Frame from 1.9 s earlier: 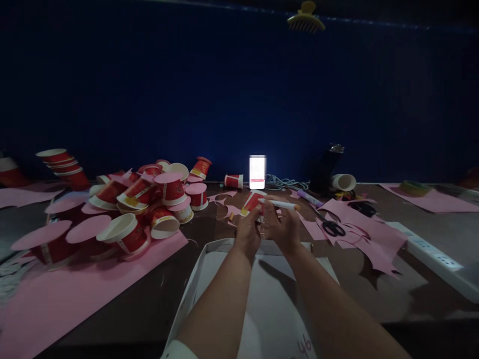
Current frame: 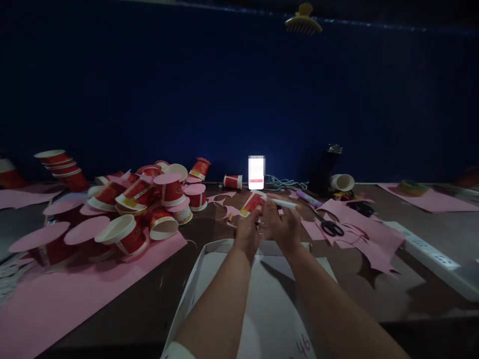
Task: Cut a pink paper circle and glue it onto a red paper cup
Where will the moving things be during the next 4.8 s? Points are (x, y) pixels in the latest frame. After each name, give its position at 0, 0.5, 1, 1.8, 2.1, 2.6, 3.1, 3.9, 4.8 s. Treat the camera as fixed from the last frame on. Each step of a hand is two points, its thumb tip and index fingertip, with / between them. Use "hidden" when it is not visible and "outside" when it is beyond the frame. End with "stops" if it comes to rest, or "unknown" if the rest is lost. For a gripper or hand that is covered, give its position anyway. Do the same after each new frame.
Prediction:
white pen with orange end: (283, 203) (282, 204) (285, 205) (283, 204) (283, 204) (288, 204) (287, 202) (270, 207) (269, 206)
left hand: (263, 206)/(261, 204) (264, 206)/(262, 203) (264, 206)/(262, 203) (263, 206)/(261, 203) (263, 206)/(260, 203) (259, 205)/(258, 202) (239, 198)/(248, 196) (235, 191)/(257, 193) (236, 194)/(257, 195)
right hand: (270, 201)/(266, 196) (269, 202)/(265, 199) (270, 202)/(265, 198) (269, 202)/(265, 197) (269, 202)/(265, 199) (274, 200)/(270, 195) (279, 196)/(273, 196) (260, 207)/(255, 204) (259, 207)/(255, 205)

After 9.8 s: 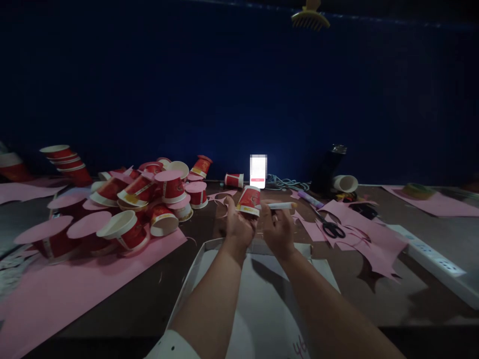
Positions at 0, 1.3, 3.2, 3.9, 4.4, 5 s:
red paper cup: hidden (248, 201) (244, 201) (257, 206) (278, 202) (266, 205)
white pen with orange end: (279, 206) (273, 206) (278, 209) (281, 205) (291, 205) (276, 206)
right hand: (265, 206)/(261, 204) (260, 207)/(258, 206) (268, 204)/(270, 193) (267, 202)/(278, 190) (279, 202)/(295, 189) (266, 206)/(276, 191)

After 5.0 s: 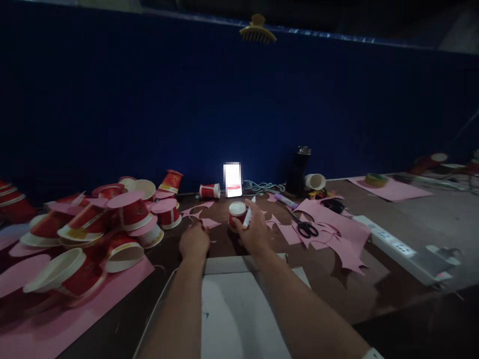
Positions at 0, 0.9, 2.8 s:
red paper cup: (238, 216) (236, 216) (228, 218)
large pink paper sheet: (56, 324) (56, 324) (46, 338)
left hand: (208, 228)/(203, 228) (211, 225)/(211, 228) outside
right hand: (237, 218)/(246, 200) (234, 218)/(245, 200) (227, 218)/(237, 203)

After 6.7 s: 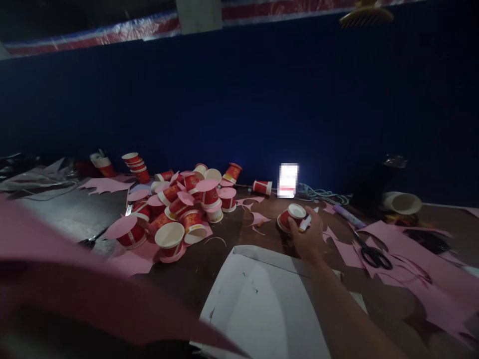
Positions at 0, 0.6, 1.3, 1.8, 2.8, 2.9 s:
red paper cup: (292, 218) (307, 215) (331, 209) (306, 213) (281, 227) (279, 229)
white pen with orange end: (308, 220) (325, 222) (354, 224) (321, 224) (296, 230) (292, 229)
large pink paper sheet: hidden (319, 188) (314, 232) (323, 230) stops

